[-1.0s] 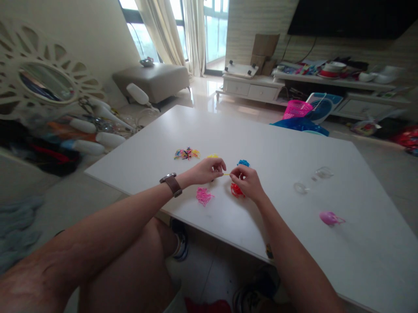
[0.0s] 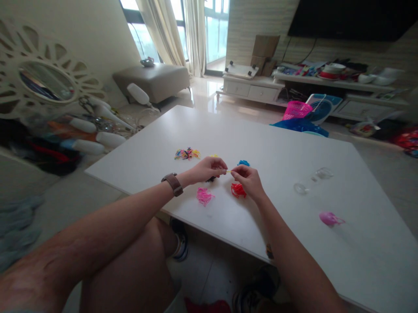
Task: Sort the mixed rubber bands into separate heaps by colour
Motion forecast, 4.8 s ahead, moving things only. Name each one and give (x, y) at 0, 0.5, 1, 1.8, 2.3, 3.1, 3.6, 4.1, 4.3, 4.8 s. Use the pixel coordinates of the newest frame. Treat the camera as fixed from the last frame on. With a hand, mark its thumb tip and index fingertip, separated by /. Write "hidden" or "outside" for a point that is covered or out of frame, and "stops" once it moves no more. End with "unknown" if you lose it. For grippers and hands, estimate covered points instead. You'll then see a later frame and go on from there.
yellow rubber band: (229, 170) (230, 173) (226, 168) (217, 162) hidden hidden hidden hidden hidden hidden
left hand: (228, 173)/(227, 172) (228, 175)/(229, 176) (226, 169)/(224, 169) (221, 164)/(217, 164) (231, 172)/(229, 172) (203, 170)/(204, 171) (207, 162)/(207, 163) (227, 174)/(226, 175) (226, 174)/(225, 175) (223, 169)/(222, 171)
right hand: (230, 172)/(232, 174) (231, 171)/(232, 174) (229, 174)/(231, 176) (230, 172)/(230, 173) (225, 175)/(226, 177) (230, 172)/(230, 174) (230, 172)/(231, 174) (229, 172)/(230, 175) (231, 171)/(231, 175) (243, 166)/(243, 170)

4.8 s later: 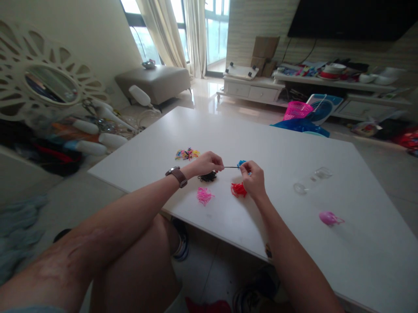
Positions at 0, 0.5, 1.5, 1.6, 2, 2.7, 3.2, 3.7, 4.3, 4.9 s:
pink rubber band: hidden hidden hidden hidden hidden hidden (207, 164) (225, 174) (227, 170) (230, 169)
left hand: (223, 169)/(222, 171) (222, 168)/(221, 171) (190, 157)/(190, 158) (187, 157)/(187, 155) (184, 159)/(187, 157) (183, 153)/(183, 153) (209, 162)/(208, 164) (225, 172)/(227, 175) (219, 167)/(224, 169) (227, 170)/(226, 172)
right hand: (242, 166)/(242, 170) (238, 164)/(237, 167) (236, 167)/(235, 167) (236, 167)/(235, 167) (236, 168)/(235, 168) (236, 168)/(235, 169) (230, 172)/(229, 174) (226, 173)/(227, 174) (232, 170)/(232, 173) (232, 170)/(232, 172)

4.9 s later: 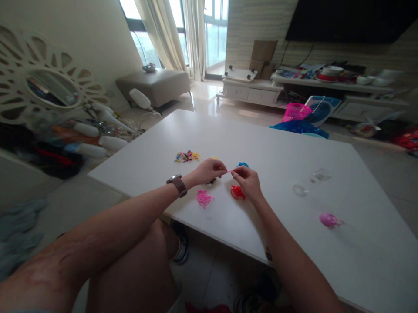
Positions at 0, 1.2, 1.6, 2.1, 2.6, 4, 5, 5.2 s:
pink rubber band: (229, 171) (222, 180) (209, 196) hidden hidden hidden hidden hidden
left hand: (227, 172)/(226, 174) (212, 162)/(217, 163) (217, 169)/(221, 161) (223, 177)/(229, 168) (225, 175)/(224, 176) (226, 178)/(224, 177) (226, 176)/(225, 178) (226, 175)/(225, 177)
right hand: (232, 173)/(232, 175) (224, 180)/(223, 181) (210, 196)/(210, 198) (224, 176)/(223, 176) (228, 172)/(227, 174) stops

